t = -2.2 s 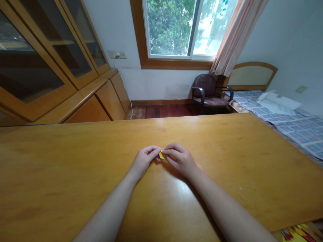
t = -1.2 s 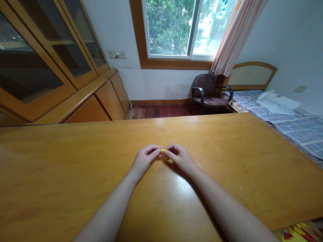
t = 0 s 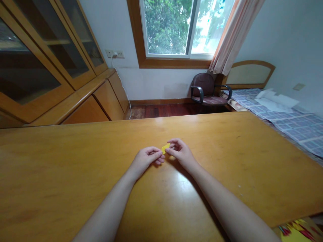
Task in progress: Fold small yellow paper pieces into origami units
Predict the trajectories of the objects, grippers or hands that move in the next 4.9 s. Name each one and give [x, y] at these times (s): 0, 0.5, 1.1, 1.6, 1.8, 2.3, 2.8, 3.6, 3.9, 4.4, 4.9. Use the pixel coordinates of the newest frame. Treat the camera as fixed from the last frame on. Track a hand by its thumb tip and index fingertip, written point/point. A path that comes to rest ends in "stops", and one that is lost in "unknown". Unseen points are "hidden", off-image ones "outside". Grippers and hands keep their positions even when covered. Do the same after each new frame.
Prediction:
small yellow folded paper: [165, 148] [162, 145] [164, 148] [164, 148] [163, 149] [163, 149] [164, 149] [165, 153] [164, 155] stops
right hand: [166, 150]/[168, 144] [165, 150]/[168, 148] [164, 151]/[165, 152] [165, 149]/[166, 151] [167, 148]/[167, 151] [166, 149]/[167, 151] [166, 149]/[167, 151] [165, 149]/[165, 150] [164, 151]/[166, 152] stops

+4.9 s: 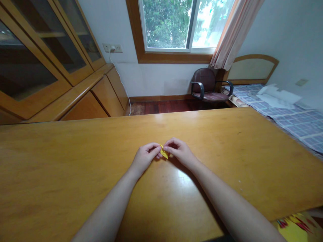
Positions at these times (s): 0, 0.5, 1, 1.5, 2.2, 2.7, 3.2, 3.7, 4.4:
left hand: [162, 148]/[163, 151] [162, 148]/[163, 151] [162, 147]/[162, 150] [161, 146]/[161, 150] [163, 148]/[162, 150] [162, 147]/[161, 150] [162, 148]/[160, 151] [162, 150]/[163, 155] [164, 151]/[165, 158]

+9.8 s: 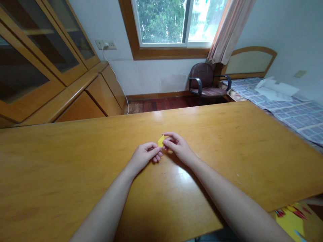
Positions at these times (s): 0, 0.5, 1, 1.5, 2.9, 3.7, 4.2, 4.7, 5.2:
small yellow folded paper: [161, 141] [162, 140] [164, 142] [163, 148] [164, 141] [164, 141] [162, 139] [162, 141] [162, 145]
right hand: [164, 142]/[163, 136] [162, 146]/[163, 135] [161, 148]/[162, 134] [163, 143]/[163, 136] [162, 145]/[163, 136] [164, 143]/[165, 134] [164, 142]/[165, 134] [162, 144]/[163, 135] [161, 145]/[162, 140]

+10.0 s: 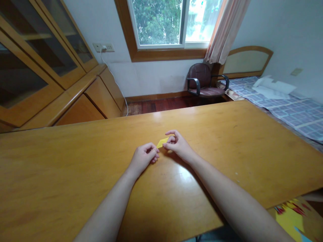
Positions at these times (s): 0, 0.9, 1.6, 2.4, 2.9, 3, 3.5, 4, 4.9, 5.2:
left hand: [158, 150]/[157, 154] [159, 147]/[159, 153] [161, 151]/[161, 157] [158, 147]/[159, 152] [158, 145]/[158, 151] [157, 145]/[158, 151] [157, 145]/[158, 150] [159, 146]/[159, 150] [158, 145]/[158, 150] [157, 144]/[157, 149]
right hand: [163, 145]/[167, 135] [163, 146]/[165, 136] [162, 146]/[163, 139] [165, 140]/[164, 135] [164, 142]/[164, 136] [164, 144]/[163, 136] [161, 147]/[160, 139] [160, 146]/[160, 145] [159, 148]/[159, 141] [160, 147]/[161, 147]

